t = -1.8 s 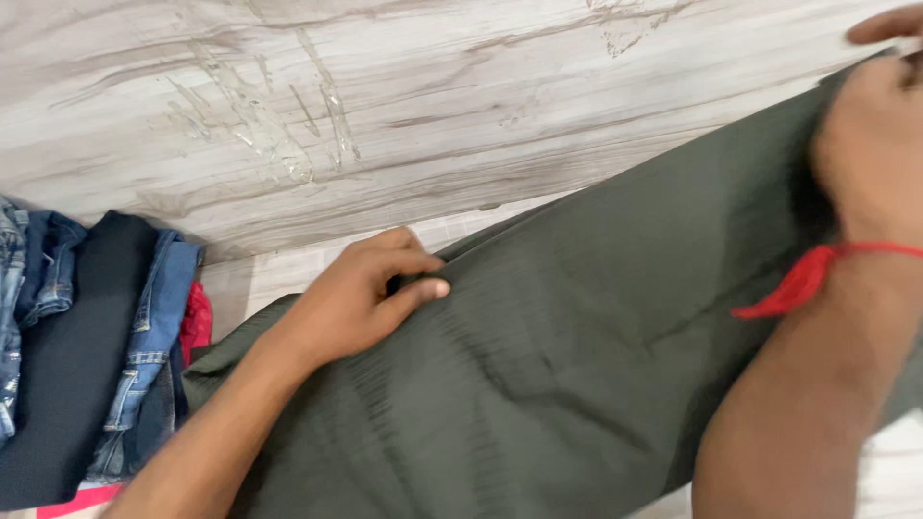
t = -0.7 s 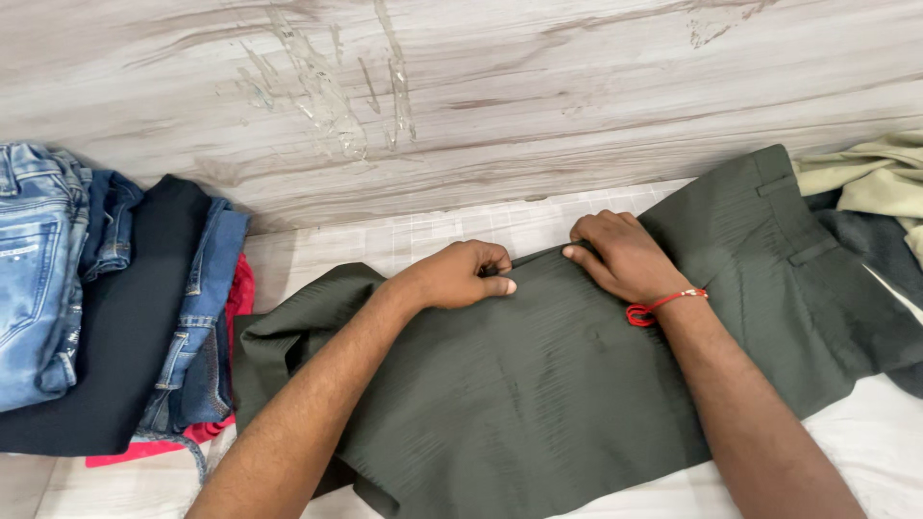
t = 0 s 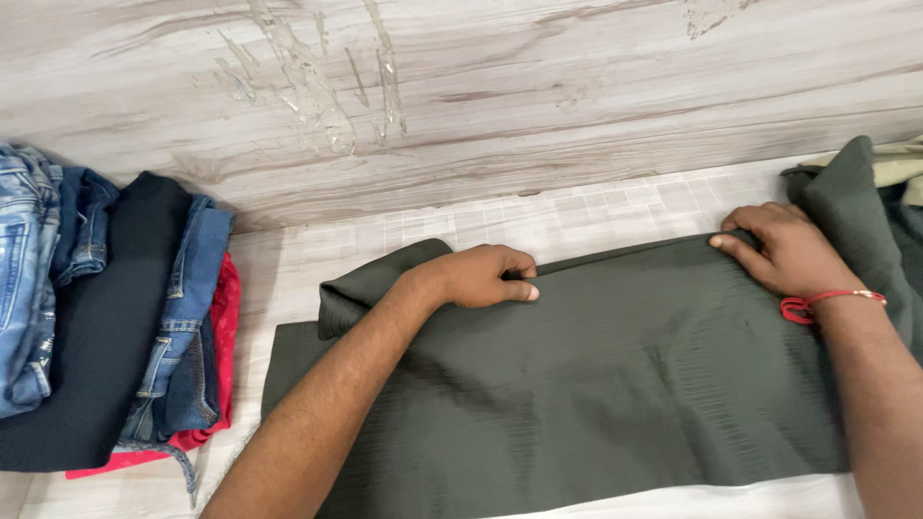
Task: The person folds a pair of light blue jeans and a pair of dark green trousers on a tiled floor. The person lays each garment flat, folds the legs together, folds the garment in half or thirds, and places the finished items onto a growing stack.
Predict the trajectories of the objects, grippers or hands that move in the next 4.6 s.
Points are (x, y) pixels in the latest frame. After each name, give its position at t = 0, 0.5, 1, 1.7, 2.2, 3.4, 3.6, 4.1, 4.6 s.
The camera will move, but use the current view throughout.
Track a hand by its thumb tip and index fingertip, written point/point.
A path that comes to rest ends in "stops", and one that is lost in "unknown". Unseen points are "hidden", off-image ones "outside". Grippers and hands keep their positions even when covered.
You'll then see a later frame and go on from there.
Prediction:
dark green trousers: (606, 368) (608, 364) (599, 353) (602, 343) (601, 339) (601, 336) (597, 336) (600, 336) (578, 343)
left hand: (537, 296)/(517, 297) (532, 289)/(514, 285) (514, 280)/(497, 274) (428, 301)/(406, 212) (367, 270)/(343, 228) (324, 297)/(329, 268) (325, 341)/(309, 287) (341, 396)/(309, 352) (235, 359)/(223, 332)
right hand: (712, 245)/(722, 232) (573, 268)/(572, 253) (559, 279)/(563, 263) (596, 245)/(603, 242) stops

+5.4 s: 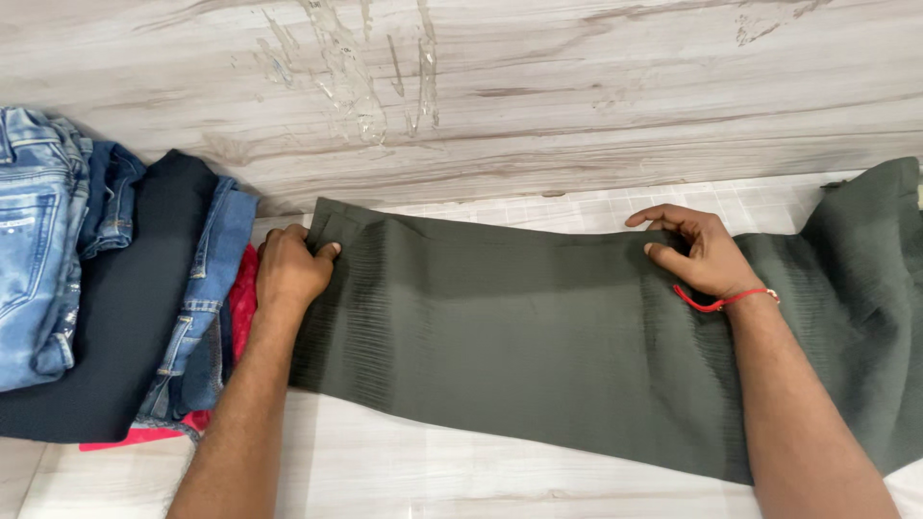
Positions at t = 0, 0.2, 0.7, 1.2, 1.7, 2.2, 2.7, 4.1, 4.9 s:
dark green trousers: (620, 346) (618, 359) (611, 378) (609, 378) (611, 371) (617, 372) (619, 370) stops
left hand: (334, 247)/(307, 234) (322, 276)/(300, 266) (294, 306)/(283, 310) (283, 295)/(279, 294) (307, 288)/(319, 255) (313, 272)/(315, 264) (307, 272)/(315, 264) (299, 267)/(301, 261) (299, 273)/(291, 252)
right hand: (652, 252)/(634, 229) (648, 268)/(636, 245) (677, 276)/(681, 271) (674, 286)/(682, 269) (675, 273)/(674, 253) (679, 278)/(688, 271) (686, 274)/(687, 271) (658, 270)/(665, 264) (640, 272)/(644, 256)

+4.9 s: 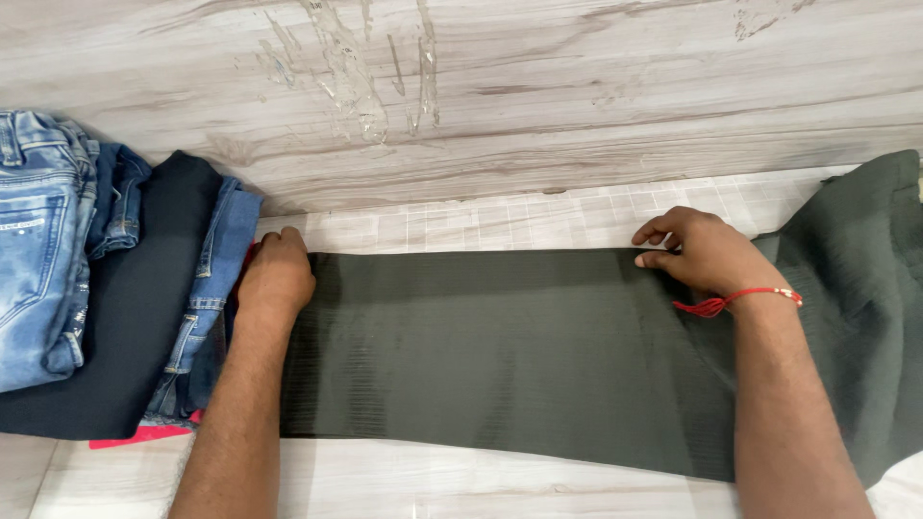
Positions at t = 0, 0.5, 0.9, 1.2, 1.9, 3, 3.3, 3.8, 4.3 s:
dark green trousers: (620, 353) (616, 344) (615, 329) (611, 329) (632, 308) (654, 304) (634, 289) (621, 316) (612, 336)
left hand: (299, 268)/(291, 247) (289, 235)/(285, 218) (309, 216)/(298, 198) (308, 216)/(300, 204) (309, 236)/(303, 221) (358, 281)/(350, 244) (342, 277)/(358, 216) (336, 167)/(330, 74) (721, 217)/(704, 173)
right hand: (641, 261)/(644, 245) (659, 246)/(659, 240) (641, 236)/(644, 229) (639, 232)/(642, 226) (667, 191)/(677, 191) (581, 283)/(581, 259) (526, 319)/(520, 273) (486, 419)/(448, 365) (782, 278)/(734, 220)

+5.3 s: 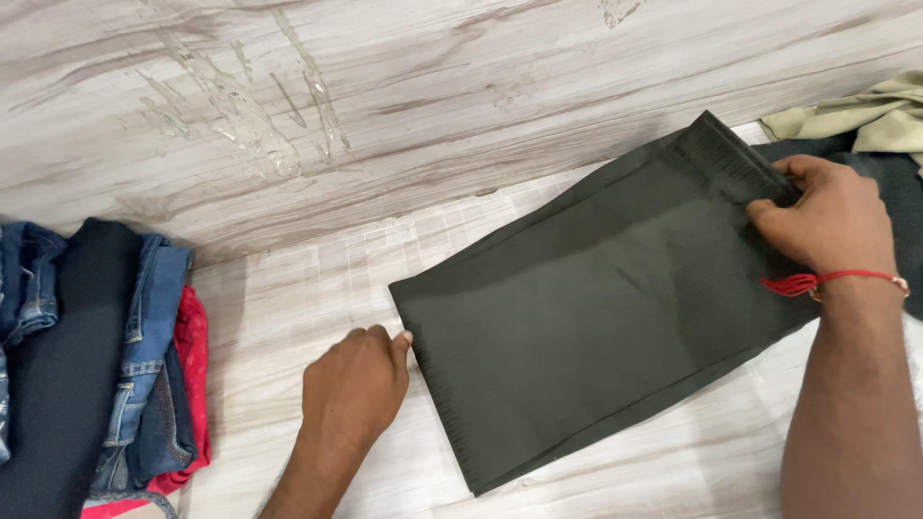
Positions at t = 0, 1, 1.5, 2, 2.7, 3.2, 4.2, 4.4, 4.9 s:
dark green trousers: (591, 303) (564, 325) (494, 341) (485, 318) (478, 313) (480, 312) (486, 299) (491, 298) (484, 302)
left hand: (408, 333)/(385, 365) (375, 369)/(384, 347) (313, 377)/(295, 322) (285, 373)/(294, 335) (354, 340)/(327, 289) (447, 343)/(391, 270) (412, 307)/(371, 274) (398, 303)/(346, 271) (479, 363)/(439, 294)
right hand: (757, 206)/(771, 178) (709, 246)/(734, 224) (612, 259)/(651, 229) (621, 236)/(615, 208) (603, 223)/(602, 188) (601, 262)/(588, 199) (620, 254)/(599, 189) (619, 237)/(615, 178) (476, 312)/(489, 246)

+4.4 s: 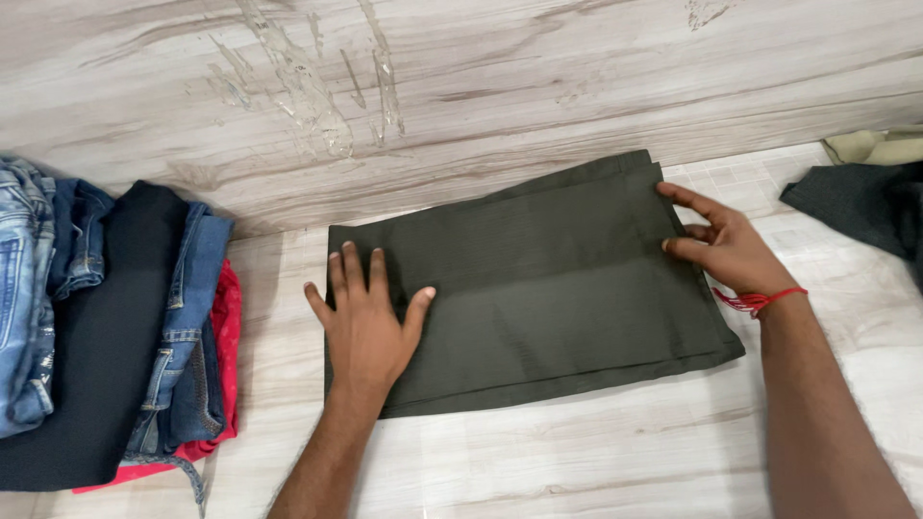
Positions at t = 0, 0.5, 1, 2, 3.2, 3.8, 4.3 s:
dark green trousers: (526, 296) (519, 299) (502, 361) (550, 342) (515, 341) (510, 340) (512, 347)
left hand: (432, 292)/(381, 254) (510, 360)/(474, 286) (495, 430)/(464, 342) (424, 323)/(397, 271) (363, 328)/(308, 293) (333, 340)/(302, 309) (338, 346)/(342, 286)
right hand: (664, 247)/(666, 185) (510, 309)/(529, 242) (558, 330)/(598, 278) (550, 283)/(563, 229) (654, 303)/(674, 258) (635, 306)/(659, 258) (552, 365)/(568, 315)

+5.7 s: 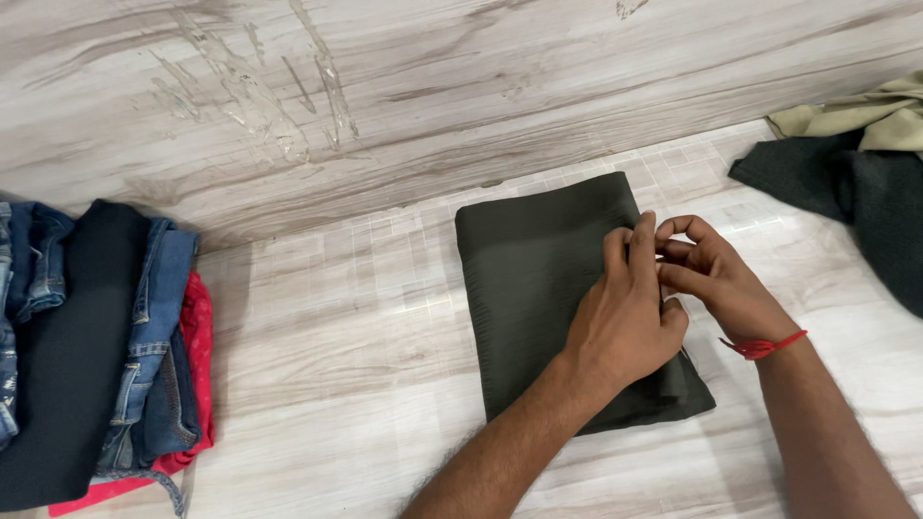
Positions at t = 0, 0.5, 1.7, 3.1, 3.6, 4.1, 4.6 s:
dark green trousers: (570, 303) (572, 312) (497, 374) (505, 377) (499, 375) stops
left hand: (671, 306)/(643, 216) (623, 294)/(632, 242) (461, 266)/(454, 219) (476, 244)/(476, 234) (540, 340)/(536, 275) (538, 340)/(529, 273) (582, 440)/(558, 350)
right hand: (659, 267)/(653, 237) (649, 283)/(633, 240) (562, 321)/(585, 298) (628, 334)/(638, 335) (546, 363)/(543, 298) (543, 366)/(543, 301) (555, 365)/(544, 303)

